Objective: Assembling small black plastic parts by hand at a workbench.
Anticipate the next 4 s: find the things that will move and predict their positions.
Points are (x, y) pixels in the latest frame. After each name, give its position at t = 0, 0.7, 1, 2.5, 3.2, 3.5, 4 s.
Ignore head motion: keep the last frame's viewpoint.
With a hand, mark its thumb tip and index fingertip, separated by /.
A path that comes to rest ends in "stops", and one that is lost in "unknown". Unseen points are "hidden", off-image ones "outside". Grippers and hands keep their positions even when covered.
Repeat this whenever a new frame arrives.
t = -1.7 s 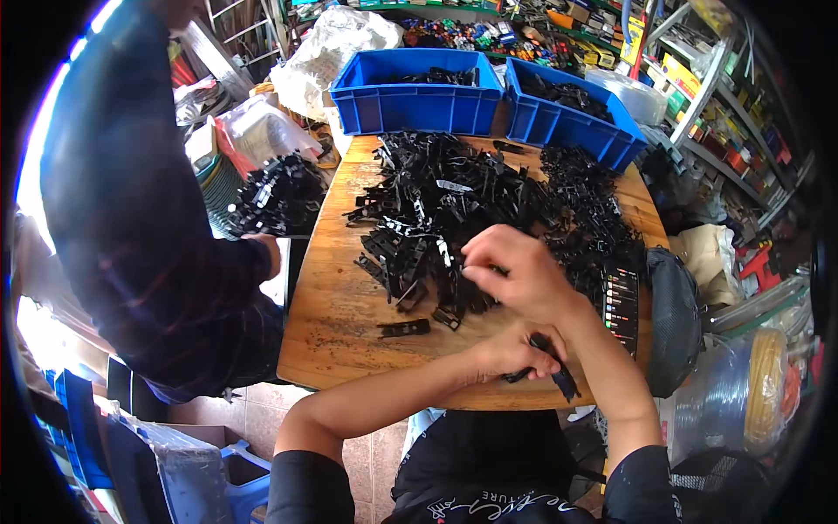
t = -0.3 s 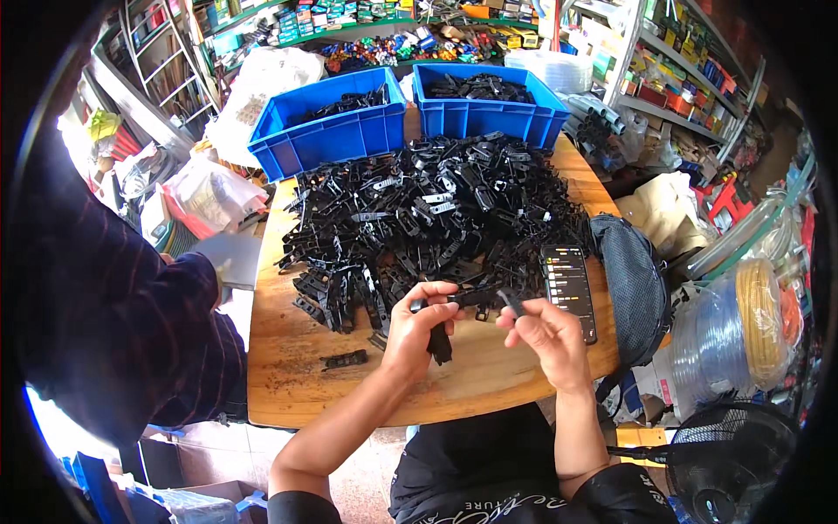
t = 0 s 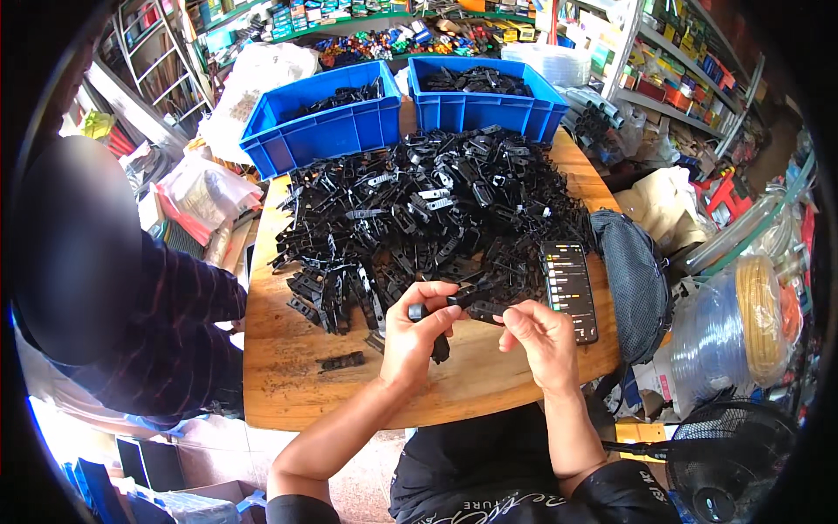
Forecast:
black plastic clip assembly: (466, 297) (470, 307) (468, 317) hidden hidden hidden hidden
left hand: (456, 310)/(453, 290) (463, 319)/(458, 298) (467, 321)/(452, 300) (412, 265)/(418, 250) (463, 326)/(475, 312) (465, 330)/(478, 317) (470, 333)/(474, 317)
right hand: (508, 314)/(498, 318) (502, 317)/(502, 320) (492, 332)/(498, 318) (457, 379)/(456, 369) (500, 318)/(499, 306) (519, 309)/(494, 310) (506, 329)/(507, 310)

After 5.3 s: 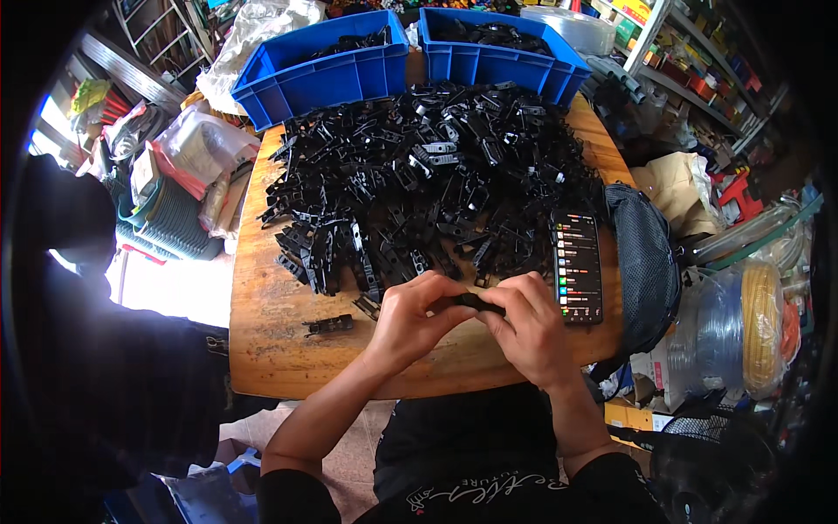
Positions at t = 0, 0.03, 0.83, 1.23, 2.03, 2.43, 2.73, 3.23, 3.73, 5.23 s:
black plastic clip assembly: (471, 303) (470, 303) (480, 324) (477, 314) (470, 311) (464, 312) (452, 299) (447, 297) (448, 294) (459, 270)
left hand: (466, 314)/(460, 292) (467, 313)/(460, 292) (477, 330)/(469, 317) (475, 319)/(465, 312) (475, 313)/(460, 299) (475, 306)/(460, 299) (465, 297)/(448, 289) (456, 281)/(446, 290) (458, 289)/(442, 292) (436, 273)/(437, 275)
right hand: (485, 315)/(490, 296) (485, 314)/(490, 296) (489, 335)/(498, 321) (486, 333)/(499, 321) (482, 328)/(500, 319) (480, 337)/(500, 327) (468, 327)/(484, 319) (461, 330)/(481, 322) (461, 333)/(479, 323) (486, 271)/(490, 261)

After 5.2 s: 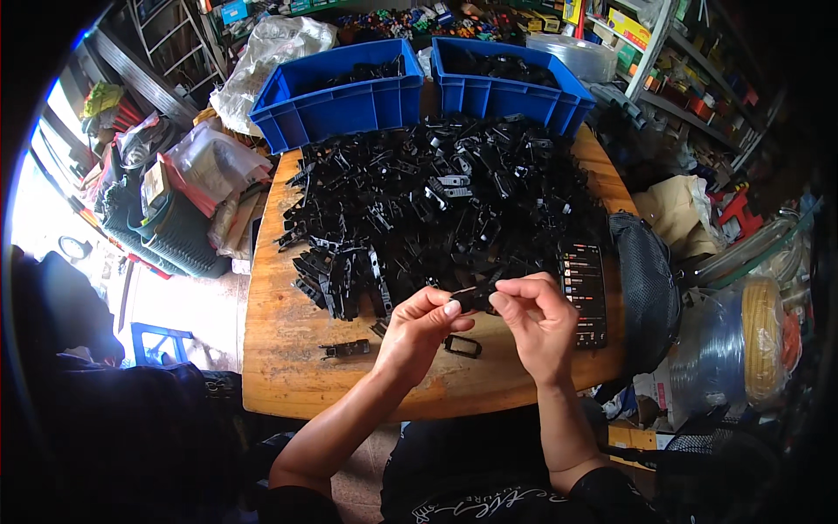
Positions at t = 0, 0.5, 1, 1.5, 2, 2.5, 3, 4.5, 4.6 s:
black plastic clip assembly: (473, 299) (465, 303) (381, 345) (436, 379) (449, 382) (441, 400) (349, 355) (417, 378) (415, 379)
black plastic frame piece: (461, 346) (461, 346) (460, 347) (466, 395) (466, 394) hidden hidden hidden hidden
black slotted clip body: (346, 348) (346, 348) (346, 348) (346, 348) (346, 348) (346, 348) (359, 348) (457, 366) (454, 367)
small black spring piece: (381, 330) (381, 330) (381, 330) (381, 330) (381, 330) (381, 330) (386, 332) (474, 357) (471, 357)
left hand: (451, 301)/(452, 304) (453, 303)/(449, 303) (366, 349)/(360, 317) (423, 390)/(416, 358) (447, 396)/(434, 367) (417, 400)/(417, 383) (355, 356)/(353, 333) (459, 380)/(443, 354) (454, 381)/(439, 357)
right hand: (499, 300)/(503, 290) (483, 304)/(491, 290) (467, 362)/(474, 335) (484, 400)/(474, 383) (480, 400)/(466, 385) (453, 423)/(455, 402) (400, 342)/(401, 338) (474, 361)/(487, 343) (471, 363)/(483, 343)

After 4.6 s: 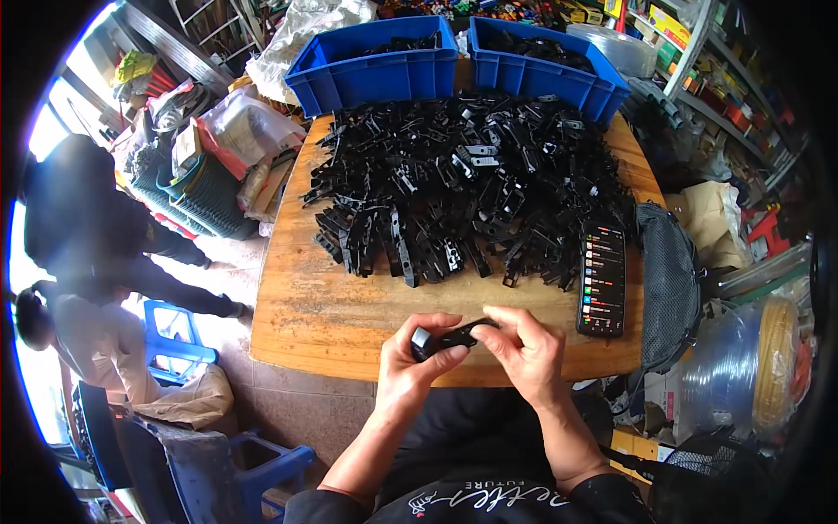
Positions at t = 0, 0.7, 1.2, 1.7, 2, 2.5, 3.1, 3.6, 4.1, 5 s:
black plastic clip assembly: (422, 343) (373, 325) (375, 333) (369, 339) (419, 349) (431, 360) (406, 362) (345, 363) (389, 348) (417, 355)
black slotted clip body: (462, 334) (420, 303) (417, 311) (414, 311) (475, 325) (478, 333) (459, 360) (363, 354) hidden hidden
black plastic frame piece: hidden hidden hidden (472, 269) (497, 337) (497, 346) hidden hidden hidden hidden
black slotted clip body: hidden hidden hidden hidden (426, 311) (426, 311) (426, 311) (426, 313) (448, 349) (463, 333)
small black spring piece: hidden hidden hidden hidden hidden hidden hidden hidden (510, 280) (484, 320)
left hand: (461, 349)/(449, 323) (404, 326)/(395, 300) (405, 332)/(393, 308) (398, 338)/(394, 305) (458, 358)/(452, 316) (470, 360)/(460, 328) (451, 364)/(429, 345) (327, 336)/(346, 325) (433, 353)/(422, 331) (461, 351)/(448, 327)
right hand: (480, 331)/(495, 313) (472, 304)/(473, 289) (464, 256)/(460, 244) (477, 287)/(488, 275) (505, 356)/(511, 348) (505, 361)/(511, 356) (484, 376)/(490, 344) (445, 332)/(438, 304) (508, 298)/(511, 288) (485, 330)/(495, 318)

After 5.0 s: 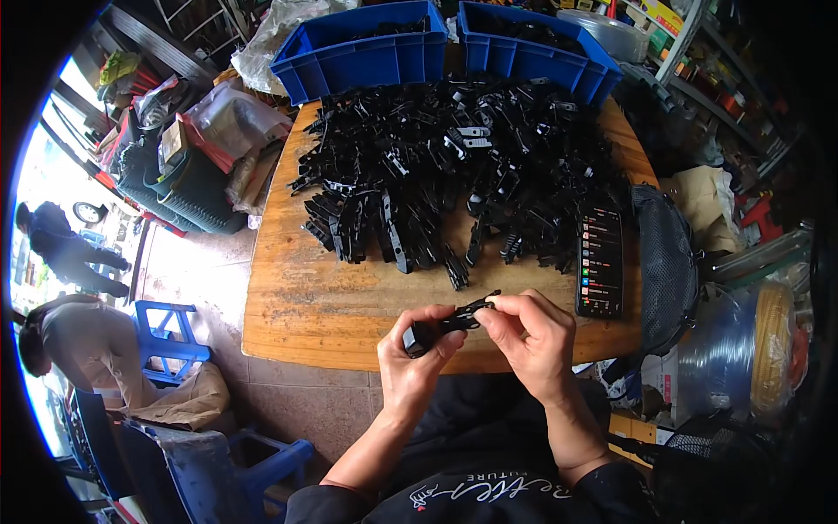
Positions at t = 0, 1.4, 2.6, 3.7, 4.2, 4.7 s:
black plastic clip assembly: (414, 342) (396, 330) (398, 329) hidden hidden hidden
black plastic frame piece: hidden (503, 302) (474, 330) hidden hidden hidden
black slotted clip body: (475, 244) (475, 244) (475, 244) (475, 244) (479, 278) (434, 304)
black slotted clip body: hidden hidden hidden hidden (395, 293) (381, 280)
left hand: (459, 336)/(445, 312) (438, 327)/(426, 302) (441, 335)/(425, 310) (433, 321)/(446, 298) (403, 308)/(403, 274) (432, 322)/(438, 304)
right hand: (483, 314)/(493, 301) (491, 320)/(501, 276) (479, 335)/(472, 329) (519, 270)/(513, 256) (480, 302)/(483, 280) (525, 281)/(522, 268)

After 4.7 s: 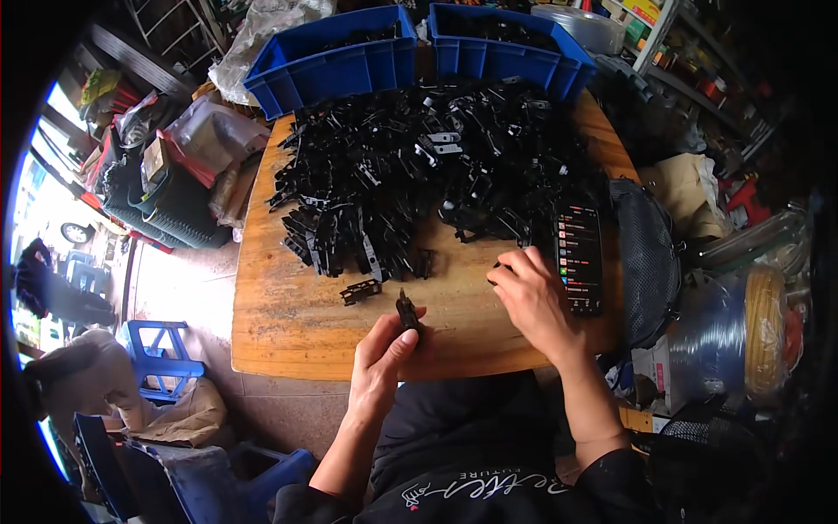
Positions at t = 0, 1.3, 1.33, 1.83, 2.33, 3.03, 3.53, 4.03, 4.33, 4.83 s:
black slotted clip body: (409, 316) (435, 303) (437, 302) (464, 305) (386, 318) (381, 306) (421, 302) (426, 302) (425, 300) (420, 325)
small black spring piece: (500, 272) (519, 270) (518, 268) (483, 290) hidden hidden hidden hidden hidden hidden
black plastic frame piece: hidden hidden hidden hidden hidden (472, 241) (434, 314) (439, 316) (440, 315) hidden
left hand: (410, 331)/(417, 312) (402, 305)/(424, 293) (405, 306)/(426, 293) (440, 313)/(449, 291) (377, 326)/(377, 306) (376, 320)/(374, 292) (420, 329)/(412, 290) (426, 330)/(417, 290) (424, 330)/(416, 290) (412, 323)/(407, 303)
right hand: (503, 285)/(499, 272) (530, 260)/(535, 257) (531, 260)/(536, 256) (490, 288)/(495, 282) (455, 273)/(454, 248) (477, 251)/(474, 220) (439, 306)/(458, 305) (446, 311)/(462, 310) (446, 309)/(461, 309) (440, 325)/(445, 319)

